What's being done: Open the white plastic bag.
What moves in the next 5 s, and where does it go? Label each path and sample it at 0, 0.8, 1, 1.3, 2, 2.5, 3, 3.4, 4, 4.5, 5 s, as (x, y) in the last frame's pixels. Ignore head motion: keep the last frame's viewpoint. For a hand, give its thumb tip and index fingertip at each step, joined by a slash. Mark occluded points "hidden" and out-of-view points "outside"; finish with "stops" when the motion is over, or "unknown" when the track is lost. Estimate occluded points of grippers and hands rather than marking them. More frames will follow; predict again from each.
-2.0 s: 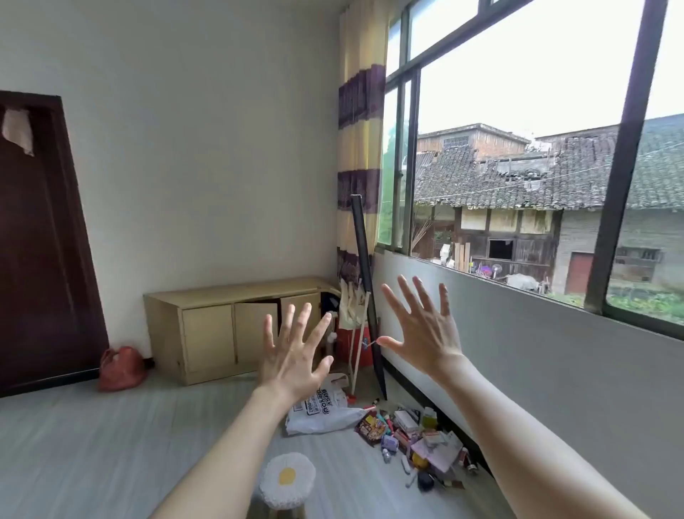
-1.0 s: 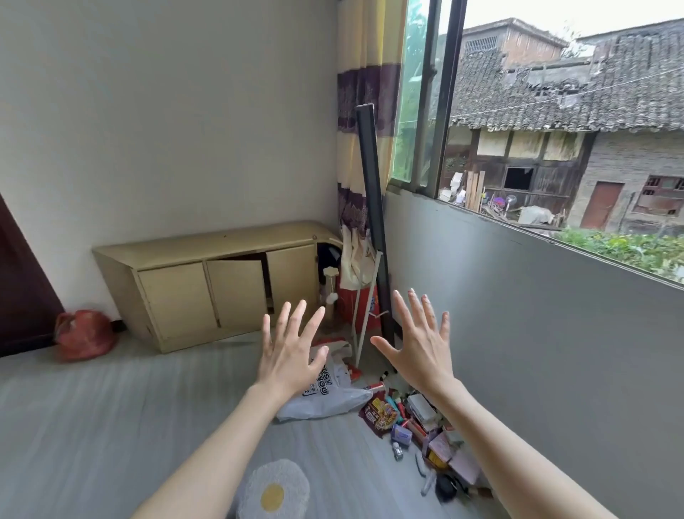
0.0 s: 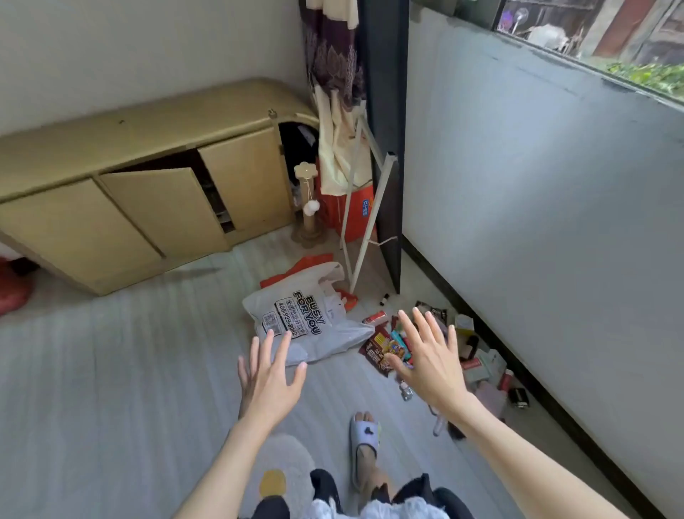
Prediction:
white printed plastic bag: (301, 317) (301, 317) (301, 317) (301, 317) (295, 315) (318, 322) (327, 322) (333, 322) (342, 317) (345, 319) (352, 321)
left hand: (301, 358)/(287, 326) (322, 290)/(323, 272) (322, 294)/(329, 280) (327, 318)/(334, 306) (327, 327)/(325, 326) (338, 305)/(334, 306) (327, 302)/(332, 297) (339, 298)/(341, 294) (359, 274)/(360, 272) (337, 272)/(340, 269) (342, 293)/(346, 284)
right hand: (385, 349)/(402, 306) (370, 284)/(389, 266) (360, 296)/(378, 284) (361, 316)/(373, 308) (348, 326)/(347, 325) (347, 287)/(358, 290) (337, 293)/(334, 296) (352, 294)/(349, 299) (359, 286)/(367, 288) (367, 298)/(363, 301) (372, 293)/(364, 291)

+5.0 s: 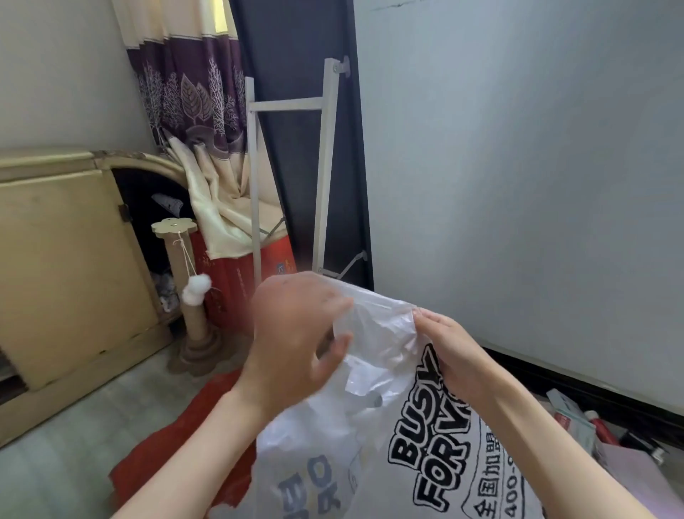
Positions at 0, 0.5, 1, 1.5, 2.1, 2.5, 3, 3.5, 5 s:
white printed plastic bag: (374, 428) (361, 426) (331, 442) (305, 445) (345, 459) (349, 465) (323, 474) (346, 455) (360, 481)
left hand: (348, 324)/(348, 298) (350, 346)/(345, 349) (311, 323)/(316, 323) (301, 320)/(314, 325) (322, 374)/(316, 362) (313, 335)/(323, 345) (351, 366)/(323, 323) (308, 351)/(317, 349) (328, 372)/(338, 368)
right hand: (405, 312)/(383, 321) (407, 314)/(396, 318) (340, 349)/(344, 312) (338, 348)/(341, 342) (363, 316)/(376, 337) (386, 339)/(392, 312) (373, 327)/(365, 345) (409, 321)/(408, 341) (354, 363)/(348, 363)

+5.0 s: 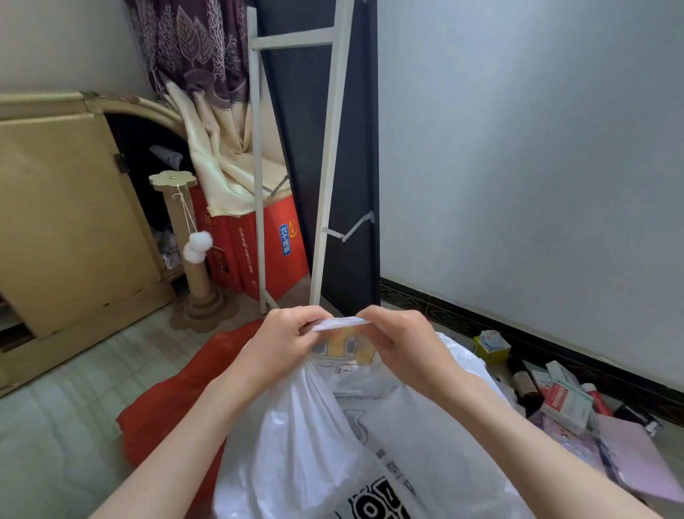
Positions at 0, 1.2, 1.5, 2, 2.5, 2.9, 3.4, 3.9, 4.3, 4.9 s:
white printed plastic bag: (358, 439) (379, 399) (353, 395) (339, 400) (363, 410) (368, 416) (349, 425) (341, 419) (342, 413) (337, 411)
left hand: (330, 332)/(341, 328) (273, 298)/(285, 304) (285, 293)/(299, 299) (264, 295)/(263, 298) (352, 353)/(333, 307) (287, 316)/(302, 316) (319, 316)/(306, 305) (302, 304)/(301, 289) (305, 294)/(312, 292) (254, 306)/(266, 295)
right hand: (358, 324)/(351, 323) (460, 315)/(453, 321) (354, 353)/(355, 309) (373, 312)/(363, 321) (412, 290)/(397, 298) (389, 305)/(398, 311) (361, 313)/(354, 319) (394, 306)/(384, 319) (357, 313)/(375, 286) (392, 323)/(386, 335)

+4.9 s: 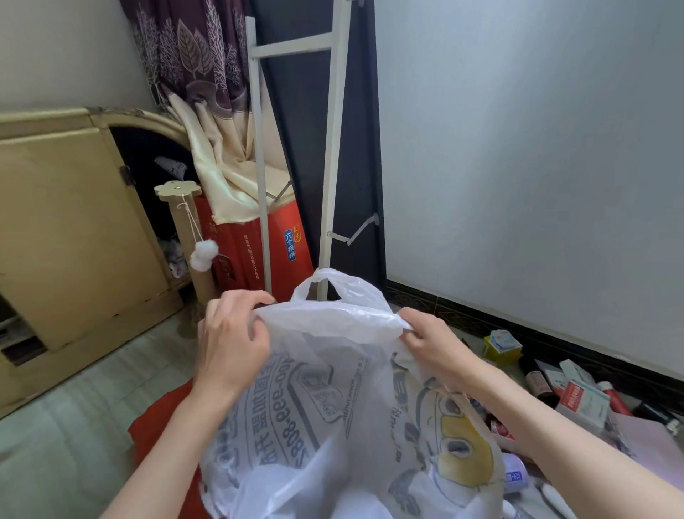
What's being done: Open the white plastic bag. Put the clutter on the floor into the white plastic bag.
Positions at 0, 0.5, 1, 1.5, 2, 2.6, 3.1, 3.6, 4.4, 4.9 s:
white printed plastic bag: (347, 417) (335, 443) (320, 450) (320, 465) (312, 458) (297, 450) stops
dark red instant noodle packet: hidden (439, 454) (439, 454) (439, 454) (439, 454) (439, 454) (439, 454) (441, 458) (470, 404) (306, 402)
blue and white drink can: (514, 472) (514, 472) (514, 472) (514, 472) (514, 472) (514, 472) (514, 472) (489, 479) (527, 419) (362, 391)
left hand: (260, 313)/(272, 302) (286, 373)/(306, 357) (316, 435)/(327, 423) outside/(346, 479) (326, 502)/(330, 439) (364, 441)/(368, 390) (448, 480)/(462, 431) (438, 444)/(443, 419) (455, 393)/(457, 390) (288, 379)/(287, 377)
right hand: (401, 326)/(394, 338) (355, 374)/(355, 351) (358, 372)/(352, 366) (346, 381)/(352, 365) (352, 378)/(347, 353) (455, 423)/(461, 375) (535, 492)/(535, 444) (501, 481)/(487, 446) (520, 436)/(534, 403) (358, 404)/(371, 368)

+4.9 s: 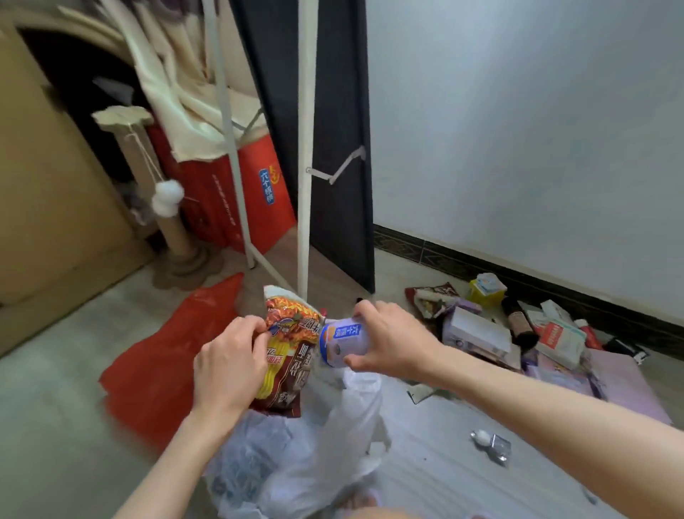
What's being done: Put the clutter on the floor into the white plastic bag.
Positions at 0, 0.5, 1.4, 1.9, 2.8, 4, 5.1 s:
dark red instant noodle packet: (286, 355) (279, 388) (291, 373) (272, 385) stops
blue and white drink can: (346, 341) (344, 365) (321, 390) (329, 389) stops
teal bottle: (431, 364) (431, 364) (431, 364) (431, 364) (462, 349) (307, 391) (301, 402)
small clear bottle with round white cap: (493, 445) (493, 445) (493, 445) (493, 445) (486, 400) (351, 355) hidden
left hand: (265, 333)/(264, 331) (263, 374)/(261, 375) (298, 383)/(295, 352) (415, 356)/(420, 328) (459, 364)/(460, 337) (311, 402)/(308, 381) (436, 399)/(455, 371)
right hand: (343, 355)/(356, 318) (350, 369)/(336, 347) (325, 383)/(320, 369) (477, 374)/(470, 350) (474, 402)/(478, 392) (356, 393)/(353, 377) (539, 439)/(536, 413)

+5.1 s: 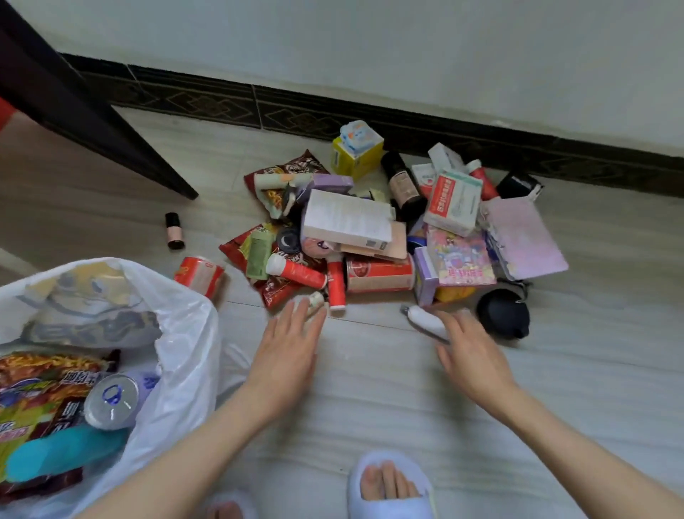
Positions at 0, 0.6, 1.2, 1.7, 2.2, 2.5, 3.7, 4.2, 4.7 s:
cream tube with black cap: (312, 305) (310, 328) (122, 356) (82, 366) (97, 355) (105, 348) stops
white pen-shaped tool with pink stick: (427, 322) (404, 340) (238, 338) (135, 343) (141, 361) (151, 358) (151, 358) hidden hidden
red tube with white cap: (296, 272) (296, 272) (296, 272) (296, 272) (296, 272) (296, 272) (303, 329) (106, 390) (24, 392)
pale lavender slim case: (473, 348) (473, 348) (473, 348) (473, 348) (473, 348) (473, 348) (410, 371) (226, 350) (111, 354)
left hand: (303, 344)/(323, 295) (289, 346)/(292, 329) (90, 421)/(74, 368) (39, 392)/(46, 373) (76, 408)/(77, 372) (200, 405)/(213, 371) (292, 345)/(290, 333) (120, 401)/(88, 375) (33, 395)/(18, 375)
right hand: (438, 344)/(433, 310) (411, 349)/(415, 334) (231, 369)/(229, 335) (130, 356)/(116, 340) (132, 381)/(133, 367) (310, 345)/(300, 313) (415, 380)/(418, 366) (216, 366)/(220, 349) (131, 358)/(134, 339)

